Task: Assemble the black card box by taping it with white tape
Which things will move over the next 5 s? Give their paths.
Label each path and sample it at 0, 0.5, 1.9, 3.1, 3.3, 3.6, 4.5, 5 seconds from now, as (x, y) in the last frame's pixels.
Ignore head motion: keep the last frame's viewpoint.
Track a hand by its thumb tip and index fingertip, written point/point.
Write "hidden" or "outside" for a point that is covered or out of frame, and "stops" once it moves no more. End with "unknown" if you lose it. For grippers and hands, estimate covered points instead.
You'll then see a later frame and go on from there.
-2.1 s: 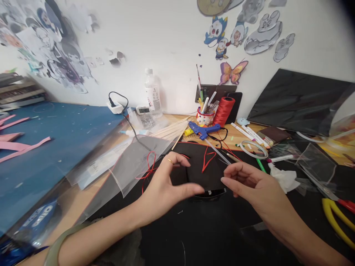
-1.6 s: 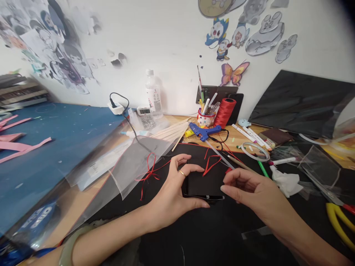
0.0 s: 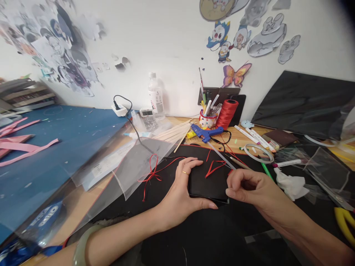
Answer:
black card box with red string loop: (208, 183) (209, 183) (210, 183) (217, 196) (219, 200) (217, 195) (215, 191) (216, 194)
left hand: (221, 209)/(205, 164) (220, 206)/(205, 164) (219, 206)/(204, 162) (217, 228)/(209, 159) (214, 231)/(210, 163) (206, 214)/(205, 173) (211, 213)/(203, 161) (212, 216)/(213, 171)
right hand: (224, 188)/(239, 193) (227, 188)/(242, 192) (232, 196)/(231, 192) (227, 229)/(223, 170) (223, 224)/(217, 178) (224, 208)/(220, 174) (220, 210)/(227, 174) (222, 215)/(218, 187)

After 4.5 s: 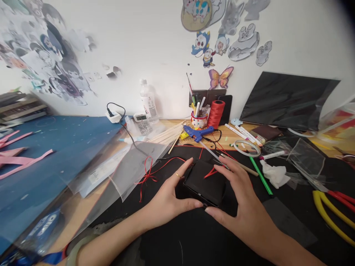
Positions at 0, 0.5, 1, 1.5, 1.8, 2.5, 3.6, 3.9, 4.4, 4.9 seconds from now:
black card box with red string loop: (204, 185) (206, 187) (204, 188) (203, 188) (204, 187) (205, 188) (209, 182) (211, 187) (212, 190) (213, 190)
left hand: (201, 204)/(192, 158) (202, 207)/(202, 167) (204, 214)/(202, 168) (205, 216)/(202, 170) (203, 218)/(193, 158) (205, 219)/(193, 158) (215, 212)/(198, 165) (213, 220)/(198, 161) (206, 183)/(205, 185) (205, 187)/(205, 191)
right hand: (210, 202)/(214, 168) (211, 206)/(207, 181) (210, 205)/(206, 190) (210, 203)/(207, 187) (215, 197)/(217, 178) (221, 203)/(221, 203) (223, 185)/(219, 165) (211, 205)/(209, 163) (208, 200)/(205, 170) (210, 206)/(206, 171)

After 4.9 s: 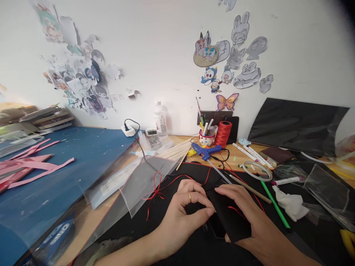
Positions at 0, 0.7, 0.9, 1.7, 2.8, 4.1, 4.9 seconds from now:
black card box with red string loop: (223, 214) (223, 216) (222, 214) (222, 213) (218, 220) (219, 212) (226, 226)
left hand: (214, 210)/(214, 214) (208, 210)/(208, 214) (208, 209)/(209, 215) (202, 198)/(207, 206) (225, 247)/(210, 186) outside/(212, 199) (221, 228)/(222, 200)
right hand: (219, 232)/(214, 193) (219, 237)/(214, 193) (217, 235)/(214, 192) (217, 228)/(216, 189) (239, 218)/(219, 208) (229, 217)/(229, 195) (233, 212)/(242, 219)

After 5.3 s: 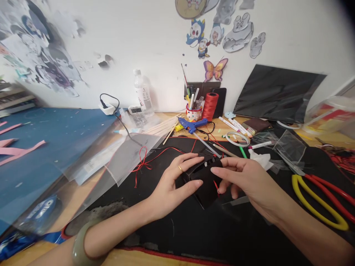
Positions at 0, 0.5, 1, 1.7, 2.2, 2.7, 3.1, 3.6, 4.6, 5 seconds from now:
black card box with red string loop: (204, 182) (205, 183) (204, 184) (204, 184) (203, 180) (202, 181) (203, 181) (203, 182) (207, 190) (210, 193)
left hand: (201, 182)/(204, 159) (202, 184)/(207, 162) (204, 186)/(208, 164) (205, 189)/(209, 165) (203, 190)/(209, 168) (204, 192)/(210, 165) (202, 193)/(210, 169) (199, 189)/(211, 170) (203, 191)/(212, 171) (203, 186)/(212, 174)
right hand: (210, 168)/(212, 172) (210, 167)/(214, 171) (210, 165)/(212, 165) (211, 165)/(214, 165) (213, 165)/(218, 161) (214, 171)/(217, 162) (217, 171)/(215, 156) (218, 169)/(214, 157) (214, 176)/(209, 171) (214, 174)/(209, 173)

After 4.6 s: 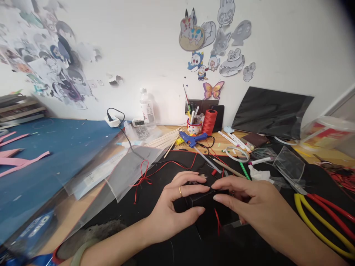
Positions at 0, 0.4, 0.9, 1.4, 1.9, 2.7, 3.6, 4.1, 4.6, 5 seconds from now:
black card box with red string loop: (209, 209) (211, 213) (211, 210) (212, 210) (211, 209) (213, 213) (204, 210) (202, 218) (201, 218) (202, 215)
left hand: (204, 210)/(213, 190) (204, 205)/(213, 192) (210, 201)/(209, 192) (211, 203)/(212, 190) (208, 195)/(213, 190) (206, 188)/(211, 190) (200, 185)/(204, 191) outside/(181, 184) (206, 263)/(180, 185) (200, 243)/(182, 187)
right hand: (214, 194)/(210, 188) (215, 192)/(209, 191) (213, 190)/(210, 193) (214, 189)/(215, 189) (214, 187)/(215, 189) (213, 185)/(214, 188) (236, 170)/(232, 170) outside/(219, 186) (199, 246)/(218, 187) (224, 248)/(220, 189)

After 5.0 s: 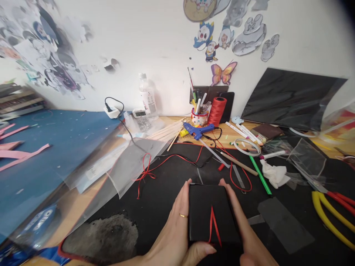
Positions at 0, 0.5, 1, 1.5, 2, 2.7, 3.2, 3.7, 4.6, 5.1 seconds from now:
black card box with red string loop: (212, 217) (207, 216) (204, 216) (204, 218) (205, 219) (213, 218) (214, 219) (214, 219) (215, 218) (217, 219)
left hand: (208, 246)/(188, 185) (214, 251)/(186, 184) (216, 247)/(188, 184) (219, 249)/(187, 184) (219, 250)/(193, 183) (214, 251)/(184, 185) (213, 256)/(187, 184) (215, 261)/(188, 184) outside/(193, 185) (214, 262)/(192, 182)
right hand: (239, 258)/(232, 189) (204, 189)/(197, 184) (198, 195)/(194, 185) (197, 190)/(197, 187) (201, 186)/(198, 188) outside/(229, 181) (225, 264)/(225, 182) (214, 257)/(229, 183) (231, 262)/(224, 184) (231, 248)/(227, 183)

